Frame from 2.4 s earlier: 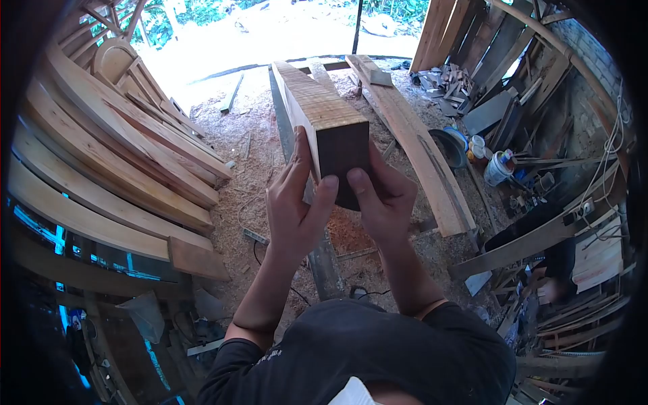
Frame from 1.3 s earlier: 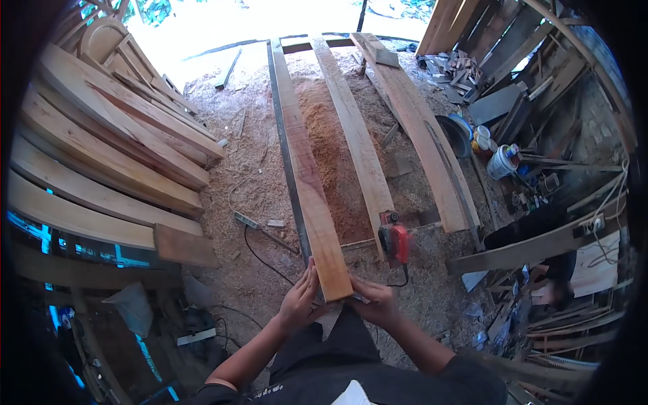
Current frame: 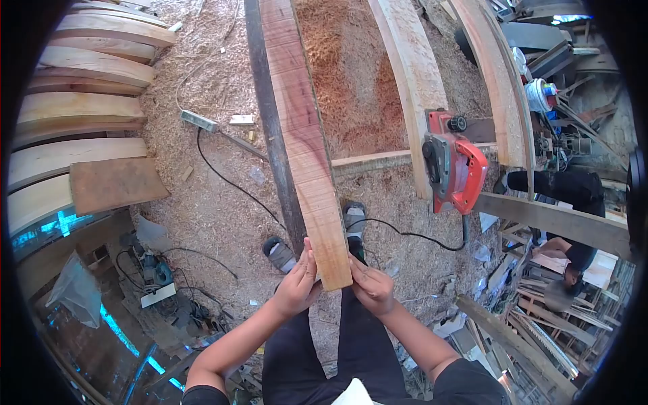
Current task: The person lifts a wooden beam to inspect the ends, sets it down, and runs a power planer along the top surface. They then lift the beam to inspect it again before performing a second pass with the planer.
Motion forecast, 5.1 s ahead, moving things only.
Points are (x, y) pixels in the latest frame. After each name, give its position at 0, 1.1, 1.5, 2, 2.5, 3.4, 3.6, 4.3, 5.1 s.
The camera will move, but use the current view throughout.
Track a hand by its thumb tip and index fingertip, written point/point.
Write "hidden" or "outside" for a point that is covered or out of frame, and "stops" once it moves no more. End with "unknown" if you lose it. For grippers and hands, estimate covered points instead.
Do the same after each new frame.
long reddish wooden beam: (299, 122) (294, 69) outside stops
red electric planer: (453, 162) (451, 160) (438, 257) outside hidden outside (272, 365) outside outside
black power cord: (243, 192) (243, 192) (243, 192) (243, 192) outside (172, 378) (127, 380) hidden hidden
left hand: (317, 280)/(314, 249) (331, 274)/(313, 246) (328, 318)/(325, 299) outside outside (81, 357)/(91, 362) unknown
right hand: (352, 279)/(347, 258) (464, 170)/(464, 164) (455, 280)/(455, 267) unknown

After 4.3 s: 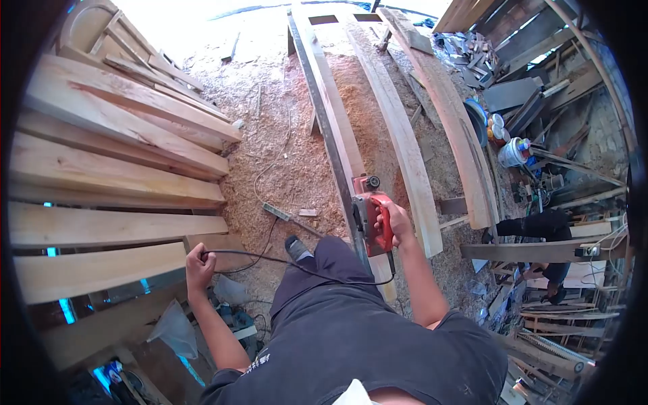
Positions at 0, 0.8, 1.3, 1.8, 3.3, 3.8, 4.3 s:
red electric planer: (372, 216) (354, 111) (345, 72) (328, 56) (322, 51) (322, 58) (320, 52)
black power cord: (273, 259) (268, 110) (265, 75) (265, 52) (272, 39) stops
left hand: (211, 251)/(204, 260) (218, 103)/(217, 110) (217, 71)/(214, 80) (226, 47)/(222, 55) (237, 35)/(233, 40) (240, 35)/(236, 40) (245, 31)/(240, 36)
right hand: (385, 202)/(379, 210) (362, 100)/(358, 110) (351, 61)/(348, 69) (334, 48)/(332, 55) (329, 45)/(326, 51) (330, 54)/(326, 60) (327, 49)/(324, 55)

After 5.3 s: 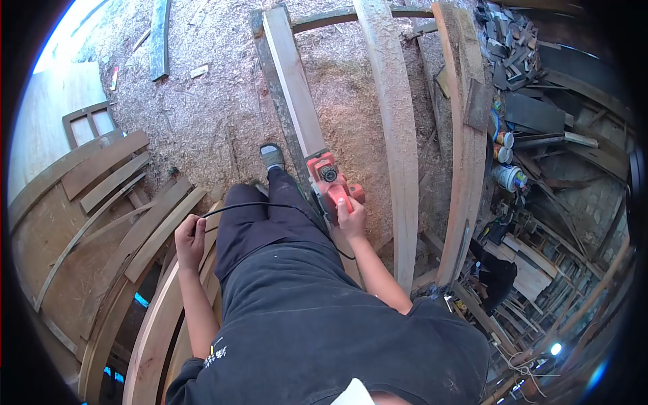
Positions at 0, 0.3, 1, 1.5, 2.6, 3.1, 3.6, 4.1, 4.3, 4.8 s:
red electric planer: (331, 187) (323, 162) (305, 102) (288, 51) (277, 33) (324, 166) (336, 241) (340, 279) (343, 283) (352, 293)
black power cord: (263, 204) (248, 173) (215, 96) (197, 58) (149, 96) (209, 243) (250, 290) (278, 325) (286, 329) (310, 339)
left hand: (202, 217)/(199, 227) (185, 186)/(181, 198) (150, 106)/(146, 120) (136, 81)/(132, 95) (78, 141)/(80, 155) (137, 279)/(139, 286) (196, 308)/(193, 312) (236, 336)/(232, 338) (246, 340)/(241, 342) (274, 351)/(268, 353)

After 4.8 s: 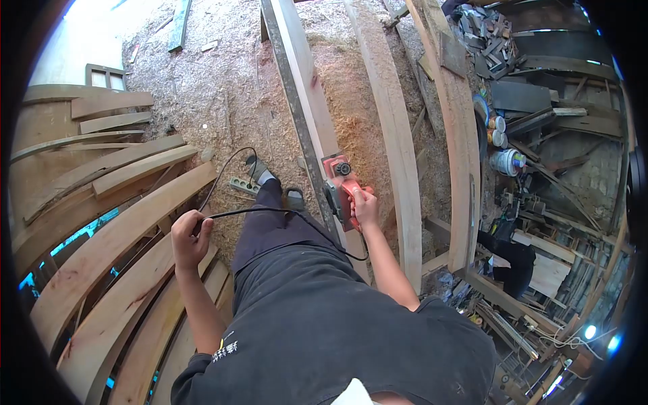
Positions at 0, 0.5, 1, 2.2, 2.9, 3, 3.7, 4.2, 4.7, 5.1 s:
red electric planer: (342, 192) (346, 210) (342, 194) (331, 154) (326, 136) (325, 132) (328, 131) (321, 119) (312, 77) (304, 39)
black power cord: (271, 210) (285, 240) (271, 226) (252, 152) (253, 129) (255, 121) (254, 108) (255, 99) (246, 54) (250, 10)
left hand: (210, 217)/(202, 225) (228, 258)/(221, 266) (215, 248)/(209, 256) (194, 161)/(186, 171) (197, 138)/(189, 147) (197, 130)/(189, 139) (203, 109)/(193, 118) (198, 105)/(189, 114) (191, 65)/(183, 73) (203, 11)/(196, 17)
right hand: (355, 187)/(350, 199) (357, 205)/(353, 215) (354, 184)/(348, 197) (343, 148)/(338, 161) (338, 135)/(333, 148) (337, 131)/(332, 144) (341, 131)/(335, 143) (334, 116)/(330, 130) (325, 74)/(321, 89) (313, 37)/(311, 50)

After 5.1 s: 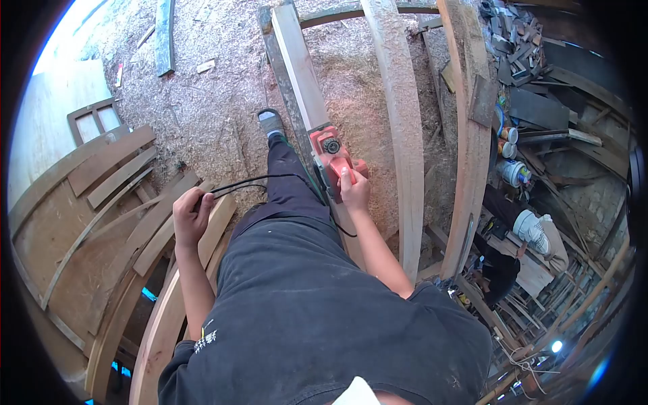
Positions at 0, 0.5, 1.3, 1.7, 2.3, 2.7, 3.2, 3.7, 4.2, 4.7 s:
red electric planer: (333, 164) (316, 94) (280, 1) (300, 24) (357, 270) (376, 319) (383, 346) (383, 359) (382, 363) (383, 353)
black power cord: (271, 176) (243, 101) (184, 70) (195, 123) (274, 325) (314, 359) (347, 375) (351, 382) (356, 380) (365, 371)
left hand: (211, 193)/(205, 200) (181, 134)/(176, 146) (155, 146)/(155, 162) (153, 201)/(156, 212) (227, 344)/(226, 343) (273, 375)/(271, 374) (321, 389)/(322, 389) (332, 391)/(332, 389) (339, 388)/(339, 387) (348, 383)/(348, 381)
right hand: (345, 169)/(341, 179) (329, 96)/(327, 109) outside (316, 2)/(306, 17) (382, 264)/(368, 262) (392, 319)/(383, 315) (394, 345)/(387, 344) (393, 359)/(388, 358) (389, 362)/(385, 362) (388, 352)/(385, 353)

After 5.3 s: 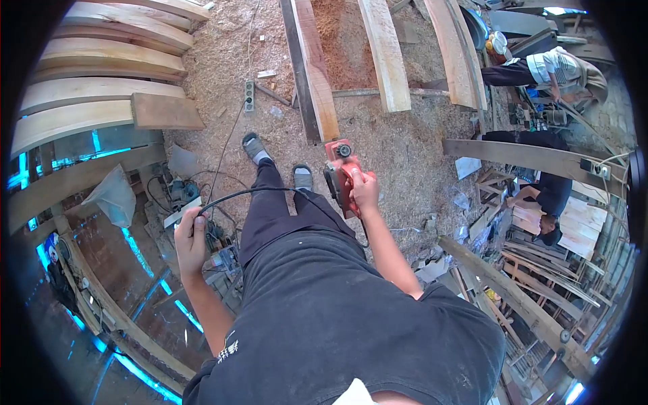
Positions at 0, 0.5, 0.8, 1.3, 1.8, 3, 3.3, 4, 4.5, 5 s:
red electric planer: (344, 179) (340, 182) (339, 185) (338, 182) (340, 173) (325, 111) (319, 87) (309, 43) (306, 13) outside
black power cord: (268, 188) (266, 185) (264, 184) (264, 187) (265, 181) (244, 96) (233, 73) (232, 21) outside outside
left hand: (200, 216)/(203, 211) (200, 210)/(202, 206) (198, 209)/(201, 206) (202, 211)/(204, 209) (202, 206)/(205, 203) (181, 108)/(183, 107) (171, 84)/(173, 84) (175, 28)/(177, 29) outside outside
right hand: (354, 170)/(348, 182) (352, 173)/(345, 185) (350, 173)/(344, 186) (350, 177)/(343, 189) (350, 168)/(343, 180) (337, 109)/(331, 121) (329, 82)/(325, 96) (320, 37)/(315, 51) (314, 9)/(311, 21) outside

